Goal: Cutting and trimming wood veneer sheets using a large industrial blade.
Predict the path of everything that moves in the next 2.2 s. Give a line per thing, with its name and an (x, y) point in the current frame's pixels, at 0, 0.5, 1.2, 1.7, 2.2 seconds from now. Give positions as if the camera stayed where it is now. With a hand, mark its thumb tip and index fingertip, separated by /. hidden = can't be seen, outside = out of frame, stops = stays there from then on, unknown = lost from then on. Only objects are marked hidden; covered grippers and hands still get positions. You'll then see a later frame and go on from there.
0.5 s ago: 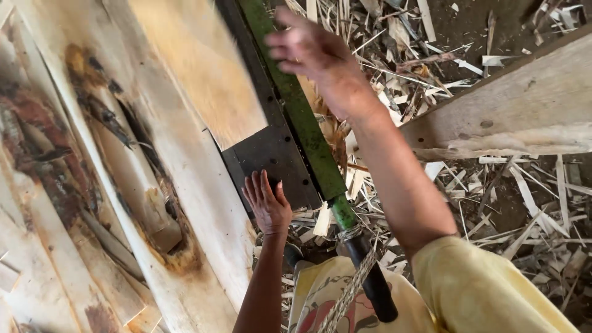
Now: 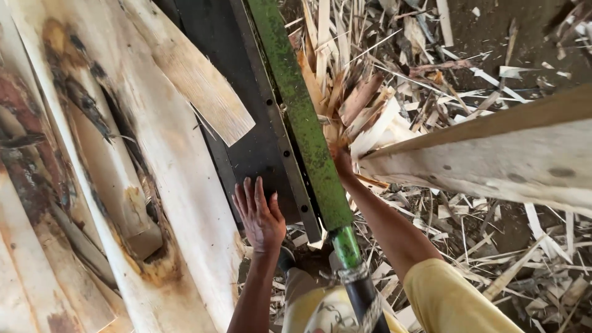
bunch of wood veneer scraps: (346, 109) (345, 105) (343, 118) (337, 128) (336, 121)
left hand: (275, 194)/(258, 179) (272, 194)/(254, 179) (269, 193)/(250, 178) (264, 197)/(248, 181) (265, 200)/(247, 185)
right hand: (331, 147)/(337, 142) (320, 130)/(326, 126) (334, 134)/(343, 114) (318, 140)/(311, 133) (339, 147)/(342, 136)

